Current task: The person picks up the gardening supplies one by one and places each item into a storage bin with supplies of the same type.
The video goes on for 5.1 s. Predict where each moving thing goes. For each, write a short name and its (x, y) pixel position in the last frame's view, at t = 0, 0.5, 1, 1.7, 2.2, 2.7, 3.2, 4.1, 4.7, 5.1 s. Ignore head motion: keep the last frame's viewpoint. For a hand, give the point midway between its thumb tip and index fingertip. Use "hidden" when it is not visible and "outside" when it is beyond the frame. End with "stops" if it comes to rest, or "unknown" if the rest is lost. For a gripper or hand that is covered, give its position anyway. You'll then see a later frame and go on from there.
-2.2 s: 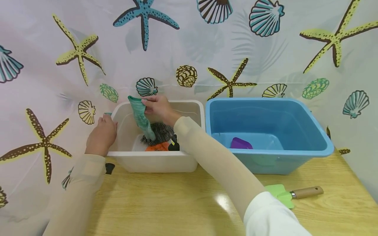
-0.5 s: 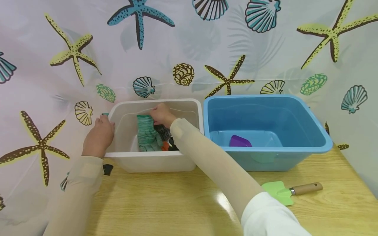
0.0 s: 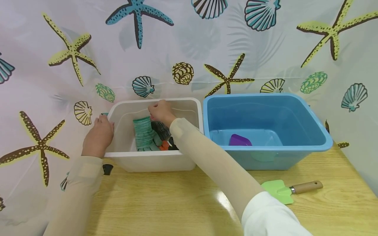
right hand: (153, 111) (152, 112) (150, 104) (143, 84) (173, 68) (251, 71) (299, 91) (304, 100) (301, 101) (300, 101)

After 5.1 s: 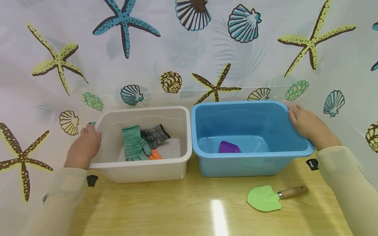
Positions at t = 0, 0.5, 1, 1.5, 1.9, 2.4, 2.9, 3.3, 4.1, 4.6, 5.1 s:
left hand: (101, 130) (101, 116) (151, 133) (208, 188) (226, 192) (235, 188) (240, 189) (245, 192) (251, 192) (257, 193) (262, 190)

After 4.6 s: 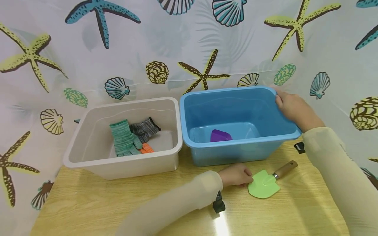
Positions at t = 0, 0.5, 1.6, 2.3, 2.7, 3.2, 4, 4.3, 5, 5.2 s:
green trowel with wooden handle: (272, 178) (273, 179) (261, 185) (256, 188) (252, 189) (248, 187) (233, 142) (230, 116) (234, 98) (234, 99)
left hand: (249, 179) (253, 176) (243, 182) (239, 183) (233, 183) (224, 181) (208, 140) (207, 116) (215, 100) (217, 100)

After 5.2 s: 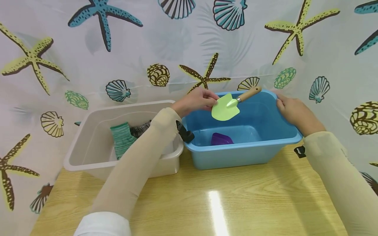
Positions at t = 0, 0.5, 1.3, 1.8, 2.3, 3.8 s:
green trowel with wooden handle: (235, 102) (234, 116) (231, 124) (225, 134) (224, 136) (229, 138)
left hand: (218, 103) (219, 111) (219, 117) (217, 124) (216, 127) (216, 122)

